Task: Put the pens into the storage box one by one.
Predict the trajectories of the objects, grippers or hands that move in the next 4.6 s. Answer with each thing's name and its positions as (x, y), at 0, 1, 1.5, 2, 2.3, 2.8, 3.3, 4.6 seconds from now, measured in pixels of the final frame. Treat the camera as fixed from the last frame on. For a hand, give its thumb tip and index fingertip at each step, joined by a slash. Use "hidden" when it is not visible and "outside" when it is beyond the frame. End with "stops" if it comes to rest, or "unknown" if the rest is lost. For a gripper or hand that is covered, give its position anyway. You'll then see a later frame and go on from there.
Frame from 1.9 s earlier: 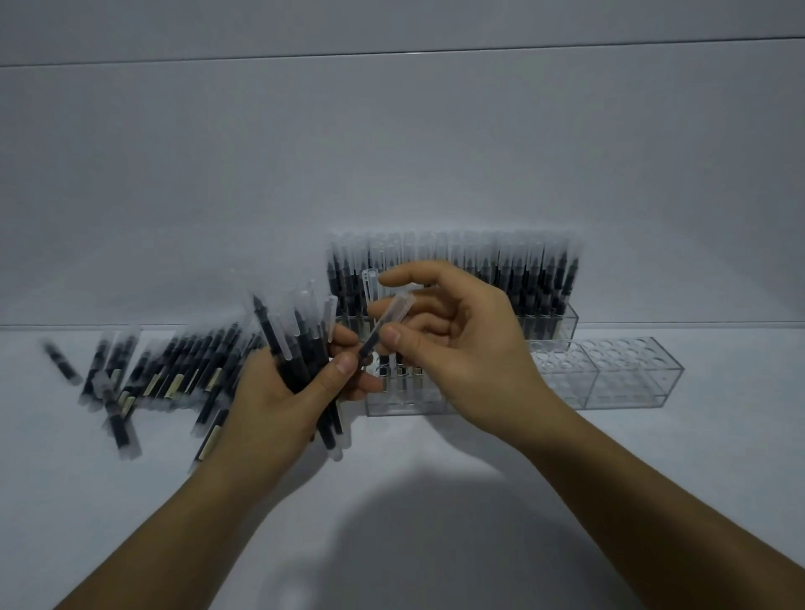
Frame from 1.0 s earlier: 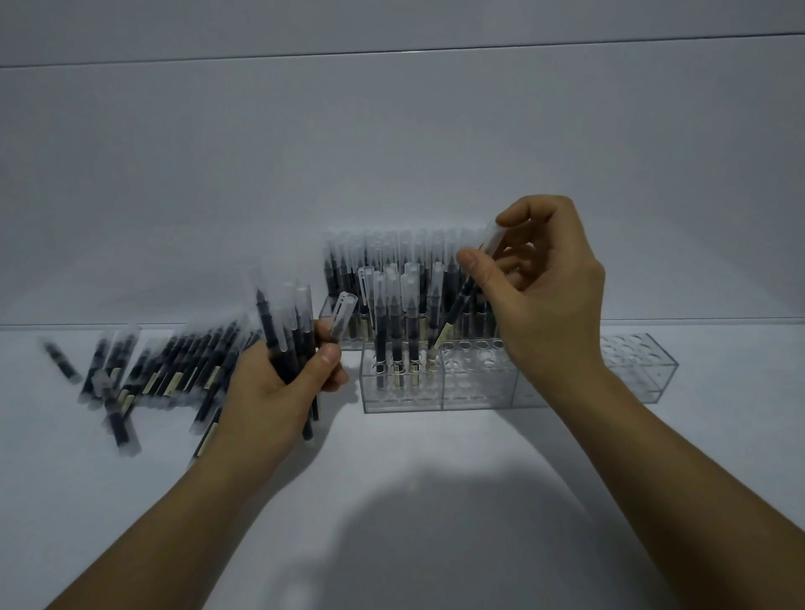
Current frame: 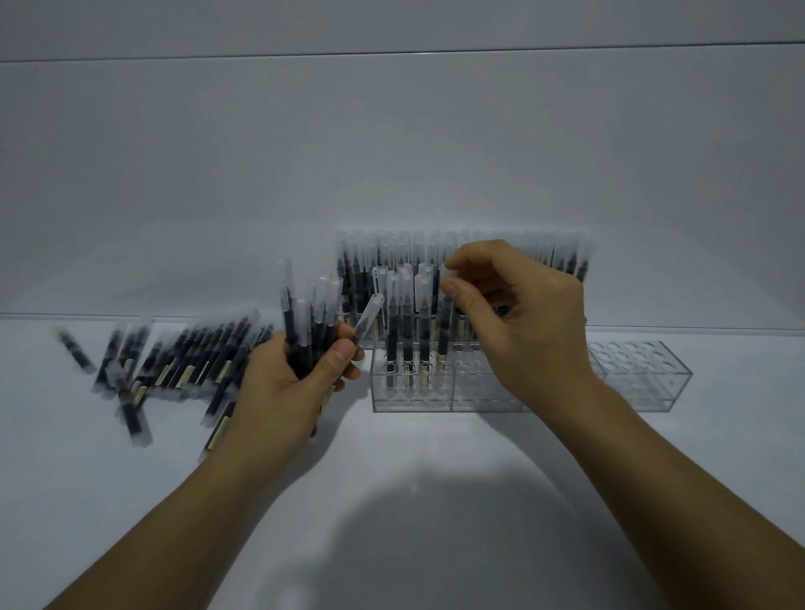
first bunch of black pens: (309, 348) (322, 354) (313, 350) (302, 343) (291, 339) stops
black pen with clear cap: (352, 342) (371, 357) (419, 327) (411, 311) (393, 323) (385, 334) (389, 342) (389, 342)
black pen with clear cap: hidden hidden hidden (333, 320) (338, 311) (336, 314) (352, 319) (434, 309)
left hand: (342, 344)/(350, 334) (364, 358)/(374, 354) (345, 341)/(356, 348) (329, 340)/(331, 334) (324, 332)/(327, 325) (322, 326)/(328, 319) (333, 334)/(344, 323) (325, 334)/(338, 329)
right hand: (452, 277)/(453, 265) (377, 341)/(386, 305) (434, 281)/(451, 251) (423, 273)/(439, 240) (403, 284)/(404, 260) (383, 285)/(388, 263) (388, 300)/(391, 282) (450, 261)/(470, 239)

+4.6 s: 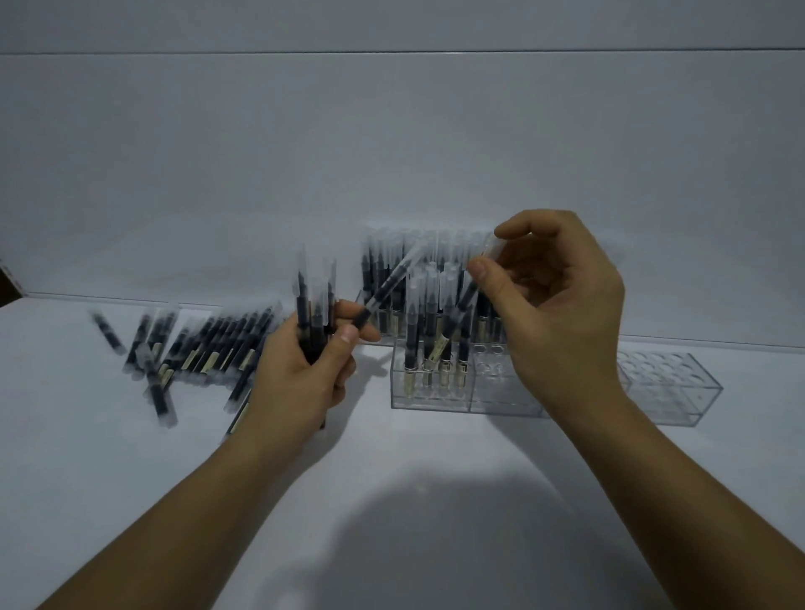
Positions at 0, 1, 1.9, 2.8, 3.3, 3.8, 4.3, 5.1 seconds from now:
first bunch of black pens: (316, 332) (310, 340) (336, 330) (310, 332) (316, 334) (326, 335) (328, 335) hidden
black pen with clear cap: (460, 308) (430, 338) stops
black pen with clear cap: (371, 306) (383, 306) (487, 293) (462, 324) (450, 334) stops
black pen with clear cap: hidden hidden hidden (368, 311) (374, 315) (386, 322) (391, 326) (485, 298)
left hand: (349, 328)/(361, 324) (354, 331)/(369, 320) (357, 338)/(377, 306) (352, 325)/(360, 327) (356, 331)/(365, 327) (368, 339)/(376, 335) (376, 339)/(378, 334) (358, 341)/(353, 336)
right hand: (478, 260)/(500, 240) (428, 302)/(444, 275) (515, 252)/(513, 216) (471, 284)/(474, 247) (459, 300)/(456, 262) (457, 297)/(453, 260) (450, 285)/(449, 266) (509, 254)/(530, 225)

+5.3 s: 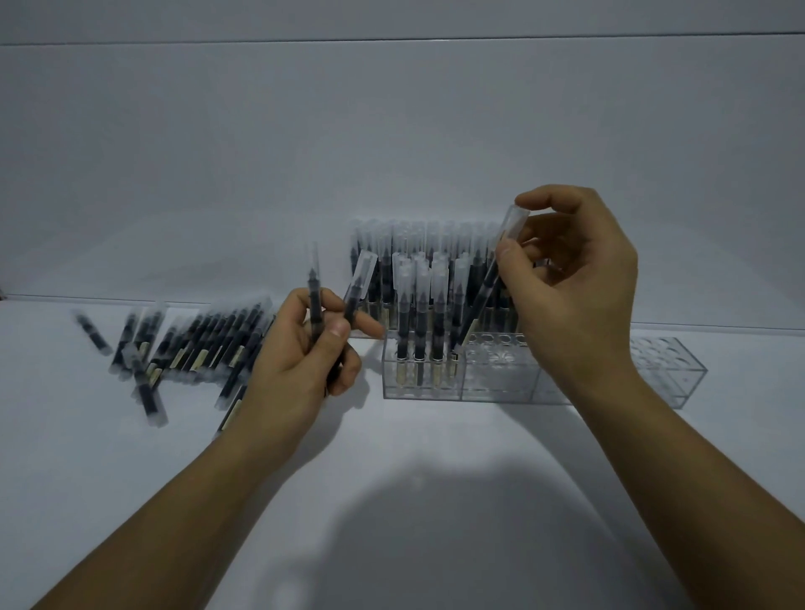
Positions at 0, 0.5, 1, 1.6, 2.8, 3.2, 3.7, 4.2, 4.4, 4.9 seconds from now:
black pen with clear cap: (487, 283) (472, 298) (456, 318) hidden hidden hidden hidden hidden hidden hidden
black pen with clear cap: (347, 314) (362, 322) (371, 328) (380, 330) (511, 281) (482, 304) (476, 315) (469, 312) stops
black pen with clear cap: (316, 314) (329, 319) (337, 324) (346, 327) (391, 383) (394, 375) (394, 367) (426, 337) (483, 303) (521, 279)
left hand: (343, 321)/(345, 317) (356, 331)/(368, 314) (360, 334)/(371, 316) (371, 339)/(382, 322) (399, 381)/(416, 368) (398, 377)/(411, 364) (407, 369)/(405, 378) (415, 380)/(421, 359) (389, 401)/(423, 357) (381, 383)/(407, 357)
right hand: (503, 241)/(518, 209) (482, 257)/(491, 222) (461, 285)/(466, 260) (420, 304)/(437, 262) (523, 227)/(557, 220) (474, 265)/(489, 250) (484, 261)/(485, 261) (448, 294)/(442, 266) (507, 238)/(501, 235) (537, 223)/(555, 234)

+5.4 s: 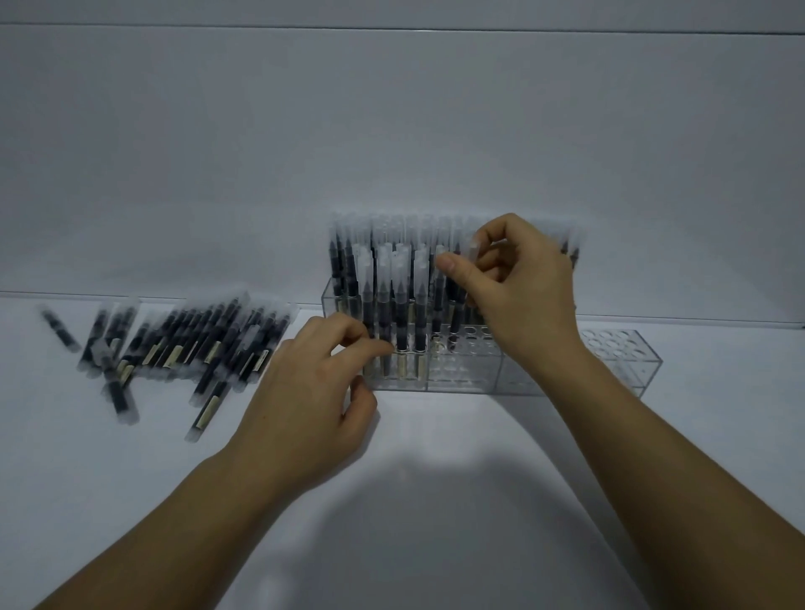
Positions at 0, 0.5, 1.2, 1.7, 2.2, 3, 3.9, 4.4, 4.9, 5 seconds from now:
black pen with clear cap: (464, 289) (457, 307) stops
second bunch of black pens: (141, 338) (141, 338) (141, 338) (144, 344) (135, 358) (143, 354) (141, 349) (166, 340) (116, 279) (122, 263)
left hand: (360, 377)/(387, 349) (358, 377)/(387, 348) (111, 348)/(104, 337) (123, 303)/(102, 334) (125, 341)/(104, 336) (106, 350)/(134, 341) (169, 314)/(143, 330) (202, 324)/(175, 331) (143, 245)/(144, 254) (146, 217)/(145, 225)
right hand: (441, 254)/(473, 257) (432, 274)/(463, 269) (256, 345)/(261, 326) (220, 362)/(234, 337) (224, 363)/(235, 335) (225, 363)/(231, 340) (224, 366)/(232, 339) (229, 361)/(237, 340) (210, 343)/(209, 325) (188, 309)/(198, 315)

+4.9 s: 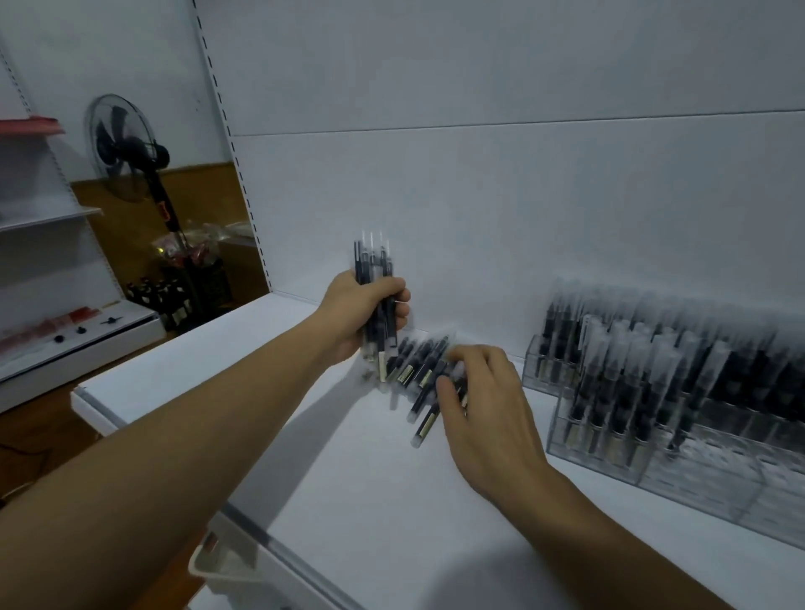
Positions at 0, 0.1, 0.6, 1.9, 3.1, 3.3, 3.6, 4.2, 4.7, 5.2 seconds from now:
second bunch of black pens: (376, 306) (389, 297) (504, 292) (586, 482) (603, 476) (607, 456) (614, 424) (606, 450) (607, 495) (608, 495)
black pen with clear cap: hidden (466, 364) (684, 370) outside (750, 404) (761, 402) stops
black pen with clear cap: hidden hidden hidden hidden hidden hidden (671, 430) (761, 413) outside (778, 405)
left hand: (404, 285)/(402, 292) (418, 267)/(415, 273) (545, 255)/(535, 273) (590, 499)/(650, 476) (606, 481)/(657, 455) (603, 462)/(639, 444) (662, 448)/(652, 423) (602, 459)/(648, 423) (596, 516)/(663, 486) (604, 528)/(665, 485)
right hand: (440, 374)/(439, 359) (444, 347)/(447, 353) (687, 435)/(683, 418) (791, 377)/outside (719, 380)/(746, 328) (755, 393)/(757, 363) (689, 452)/(694, 404) outside/(787, 365) outside outside/(793, 328)

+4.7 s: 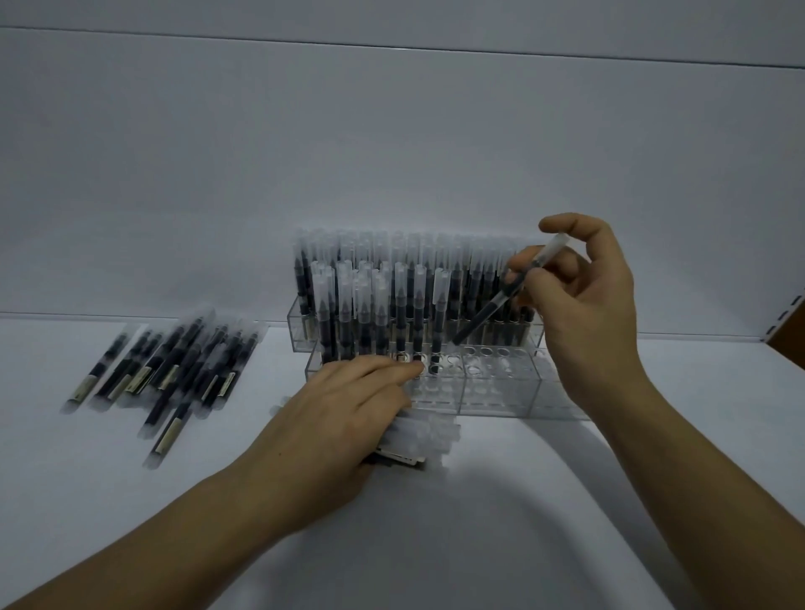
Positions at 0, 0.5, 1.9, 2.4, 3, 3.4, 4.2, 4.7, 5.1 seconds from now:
second bunch of black pens: (371, 434) (372, 433) (337, 378) (332, 372) (344, 432) (348, 428) (345, 407) (319, 384) (313, 379)
black pen with clear cap: (508, 291) (470, 313) hidden hidden hidden hidden hidden hidden hidden
black pen with clear cap: hidden hidden (380, 376) (451, 276) (423, 290) (408, 301) (402, 322) hidden hidden
left hand: (365, 457)/(408, 409) (372, 465)/(409, 407) (393, 393)/(384, 369) (362, 384)/(372, 379) (355, 444)/(384, 415) (352, 446)/(390, 403) (369, 411)/(381, 395) (363, 373)/(373, 372) (363, 370)/(377, 355)
right hand: (532, 274)/(540, 230) (482, 277)/(469, 247) (403, 351)/(403, 315) (487, 224)/(490, 201) (445, 251)/(449, 219) (423, 256)/(422, 222) (407, 296)/(406, 267) (371, 339)/(371, 306) (391, 323)/(393, 309)

